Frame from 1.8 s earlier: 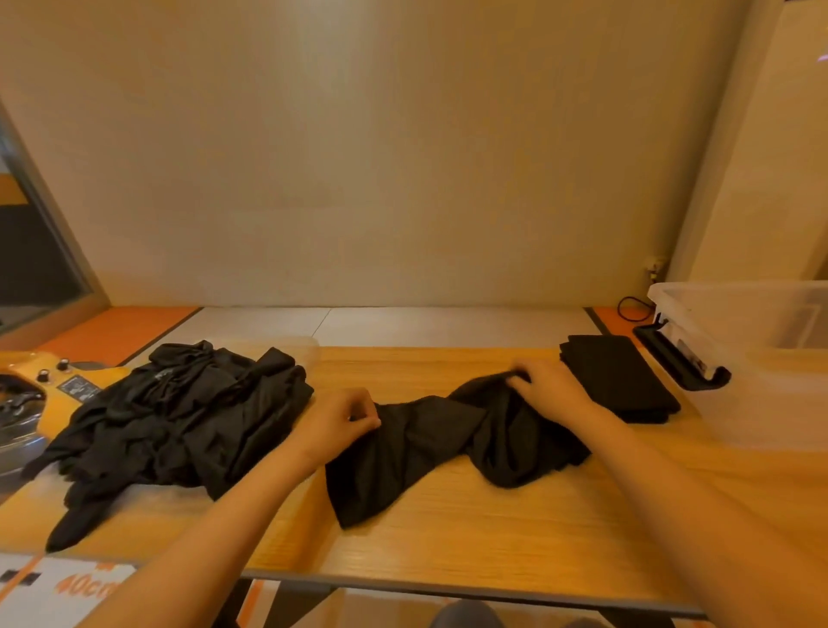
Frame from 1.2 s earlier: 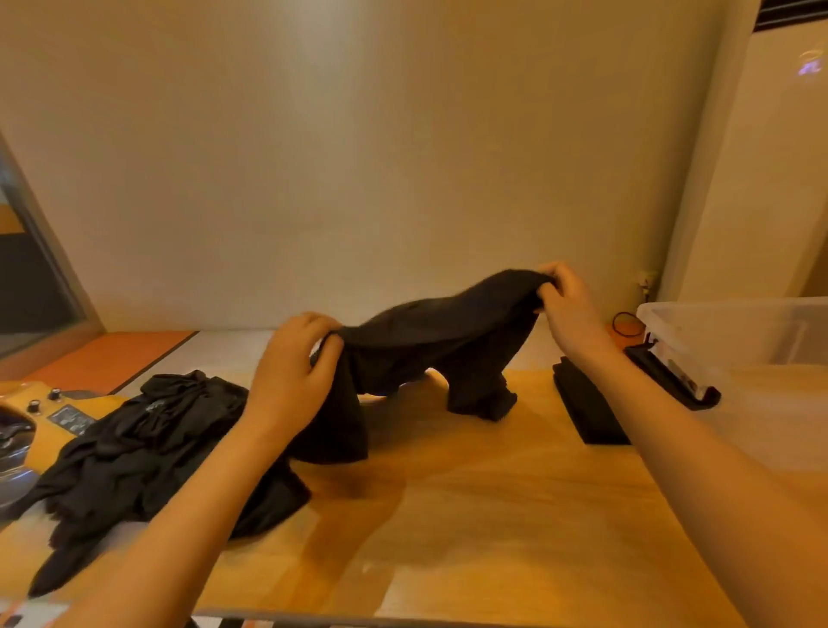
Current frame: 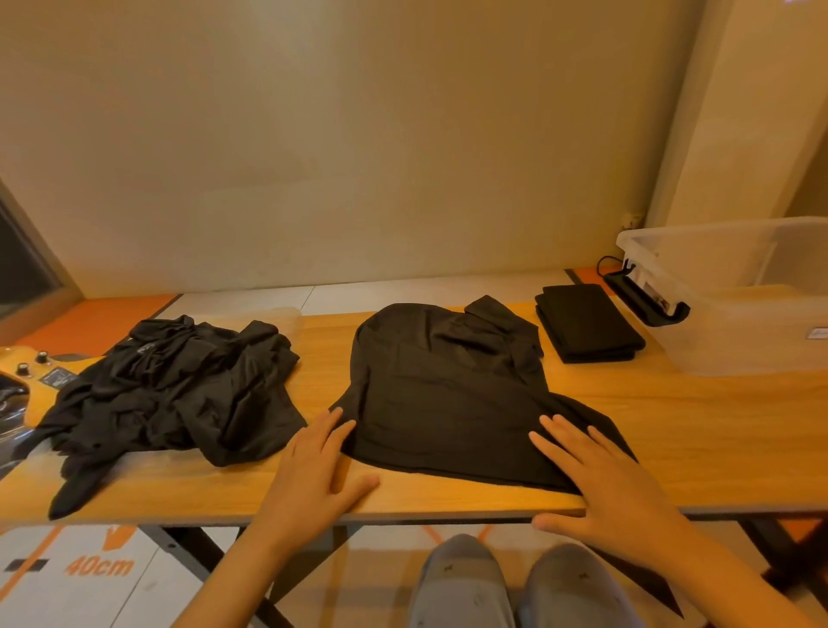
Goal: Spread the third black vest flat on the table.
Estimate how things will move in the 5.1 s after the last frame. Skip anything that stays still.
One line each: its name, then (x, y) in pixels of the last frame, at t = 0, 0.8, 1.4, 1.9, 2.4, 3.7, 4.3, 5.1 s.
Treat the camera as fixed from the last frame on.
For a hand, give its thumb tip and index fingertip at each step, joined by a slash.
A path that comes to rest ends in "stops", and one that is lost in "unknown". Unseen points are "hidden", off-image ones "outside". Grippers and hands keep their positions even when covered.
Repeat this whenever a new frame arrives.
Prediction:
black vest: (453, 395) (460, 430) (463, 417) (465, 405) (469, 426) (511, 222) (514, 284) (420, 184)
left hand: (378, 479)/(356, 410) (313, 525)/(315, 506) (311, 506)/(314, 472) (369, 535)/(361, 465) (335, 527)/(331, 507) (178, 24)/(184, 3) outside outside
right hand: (527, 517)/(528, 421) (713, 592)/(627, 480) (661, 493)/(612, 443) (618, 507)/(613, 450) (670, 507)/(662, 483) outside outside outside

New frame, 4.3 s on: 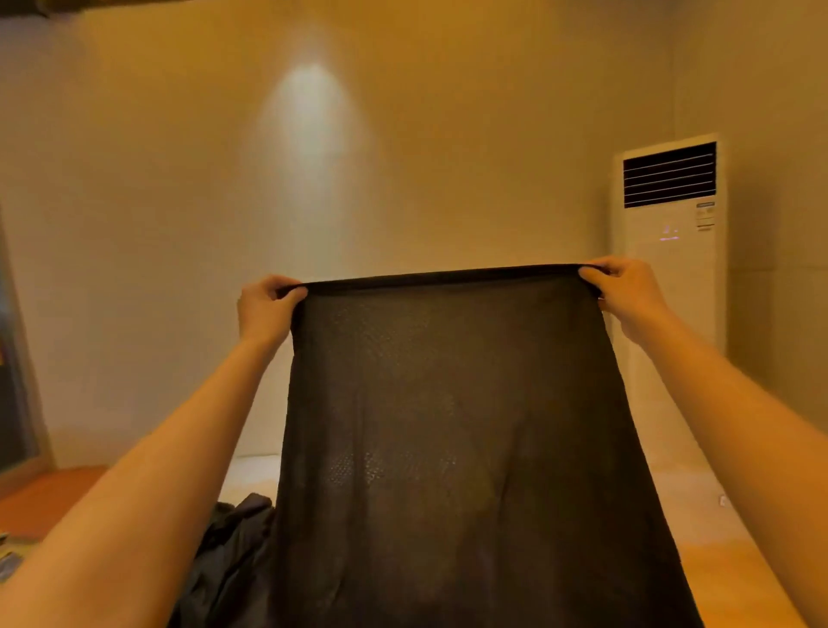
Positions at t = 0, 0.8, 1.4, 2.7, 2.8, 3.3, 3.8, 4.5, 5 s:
black vest: (466, 460) (401, 381) (415, 415) (421, 471) (421, 493) (412, 605) outside (425, 539) (417, 530)
left hand: (304, 289)/(305, 284) (291, 272)/(290, 269) (298, 342)/(300, 343) (272, 468)/(277, 463) (262, 510)/(268, 501) outside outside (332, 444)/(331, 447) (377, 537)/(372, 497)
right hand: (580, 267)/(573, 266) (513, 261)/(507, 258) (516, 310)/(510, 311) (547, 423)/(539, 421) (552, 447)/(546, 449) (586, 575)/(566, 555) (592, 580)/(581, 576) (502, 428)/(502, 427) (449, 507)/(447, 483)

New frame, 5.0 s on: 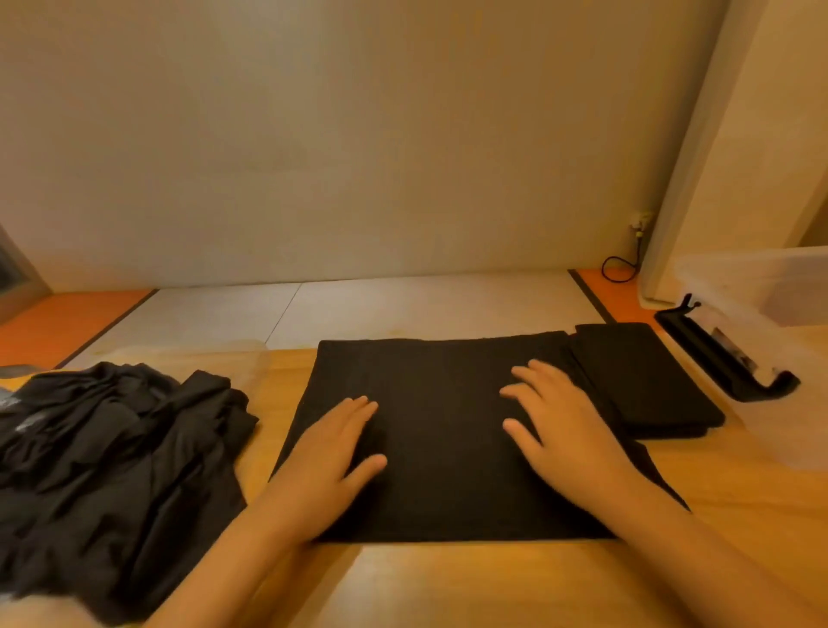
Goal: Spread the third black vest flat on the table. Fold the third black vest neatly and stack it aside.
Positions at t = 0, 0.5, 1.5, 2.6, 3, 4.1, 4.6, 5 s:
black vest: (446, 438) (449, 529) (448, 527) (450, 517) (441, 524) (456, 583) (403, 443) (392, 409)
left hand: (387, 448)/(377, 387) outside/(342, 529) (313, 400)/(319, 371) (319, 372)/(311, 359) (372, 501)/(381, 464) outside/(225, 618) (82, 239)/(86, 236) (289, 19)/(293, 11)
right hand: (498, 410)/(494, 370) outside/(519, 508) (561, 377)/(548, 369) (559, 355)/(552, 332) (457, 530)/(446, 507) outside/(651, 621) (651, 435)/(611, 464) (704, 426)/(613, 427)

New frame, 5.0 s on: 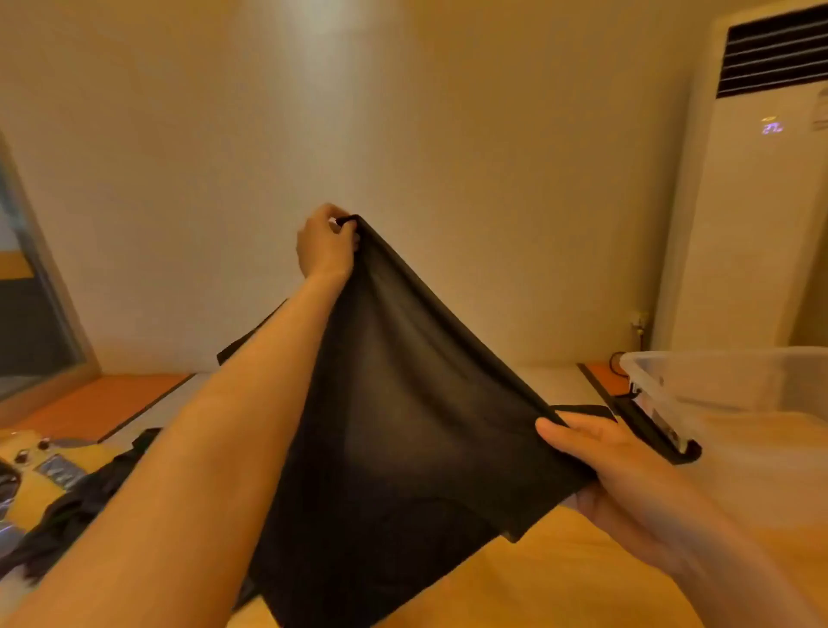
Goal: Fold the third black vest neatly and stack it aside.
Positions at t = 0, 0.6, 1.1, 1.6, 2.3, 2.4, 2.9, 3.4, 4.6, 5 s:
black vest: (395, 440) (477, 533) (459, 527) (446, 562) (447, 573) (444, 577) (447, 578) (446, 590) (448, 599) (449, 627)
left hand: (349, 222)/(352, 218) (502, 451)/(491, 418) (404, 572)/(390, 513) outside/(376, 554) outside outside outside outside outside outside
right hand: (531, 430)/(500, 436) (633, 572)/(633, 540) (529, 536)/(525, 497) (527, 591)/(522, 528) outside outside outside outside outside outside

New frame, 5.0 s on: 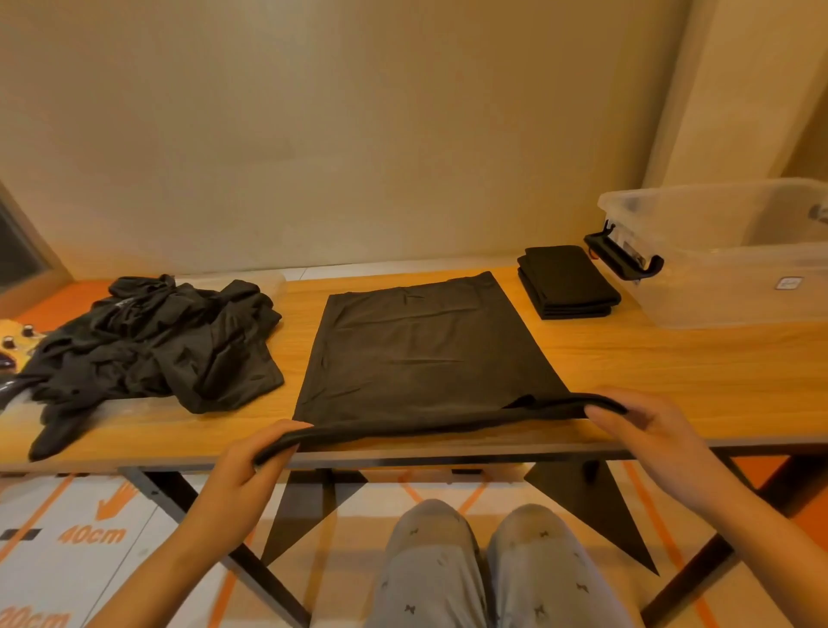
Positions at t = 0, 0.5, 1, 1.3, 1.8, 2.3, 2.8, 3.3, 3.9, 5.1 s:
black vest: (424, 363) (419, 360) (425, 350) (425, 349) (423, 337) (423, 332) (422, 326) (422, 326) (422, 326) (422, 353)
left hand: (292, 439)/(333, 423) (286, 396)/(315, 401) (340, 302)/(341, 317) (333, 303)/(332, 309) (386, 303)/(375, 300) (399, 314)/(383, 290) (427, 329)/(420, 293) (432, 321)/(436, 291) (390, 294)/(379, 265) (385, 310)/(390, 295)
right hand: (591, 414)/(554, 400) (569, 371)/(551, 377) (506, 288)/(505, 286) (507, 281)/(508, 283) (442, 303)/(432, 286) (449, 302)/(452, 285) (429, 315)/(422, 295) (437, 310)/(433, 289) (454, 286)/(460, 259) (435, 333)/(435, 333)

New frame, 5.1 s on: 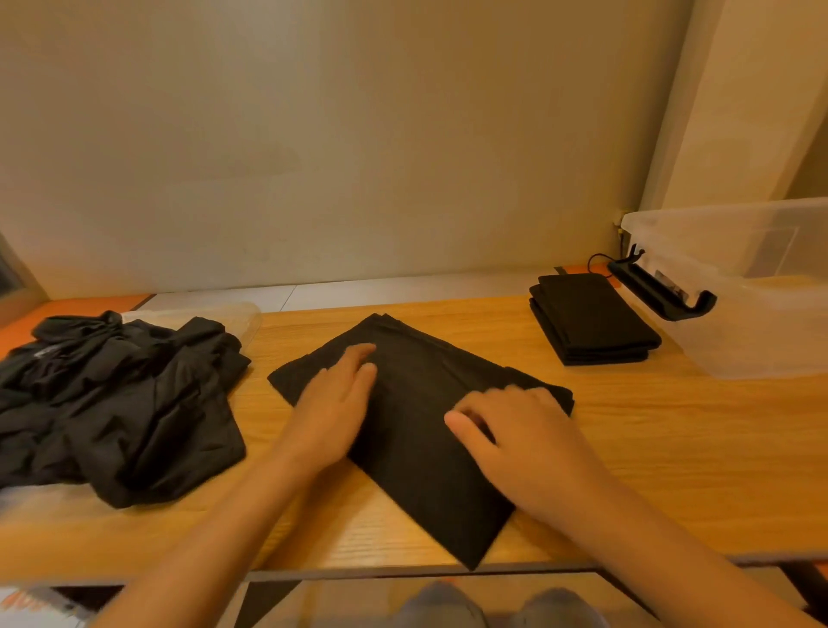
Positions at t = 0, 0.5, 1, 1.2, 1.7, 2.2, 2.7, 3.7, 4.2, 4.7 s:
black vest: (420, 421) (437, 429) (435, 428) (428, 427) (464, 464) (464, 456) (460, 386) (452, 389) stops
left hand: (373, 362)/(380, 340) (402, 400)/(393, 352) (419, 449)/(427, 387) (458, 540)/(444, 433) (386, 583)/(422, 521) (365, 538)/(403, 506) (380, 331)/(383, 335) (427, 369)/(422, 335) (428, 355)/(418, 323) (424, 400)/(421, 360)
right hand: (439, 404)/(437, 395) (421, 483)/(436, 399) (490, 437)/(489, 381) (469, 481)/(452, 411) outside/(518, 517) (576, 504)/(549, 496) (501, 324)/(506, 318) (440, 361)/(439, 333) (466, 340)/(471, 310) (479, 396)/(481, 357)

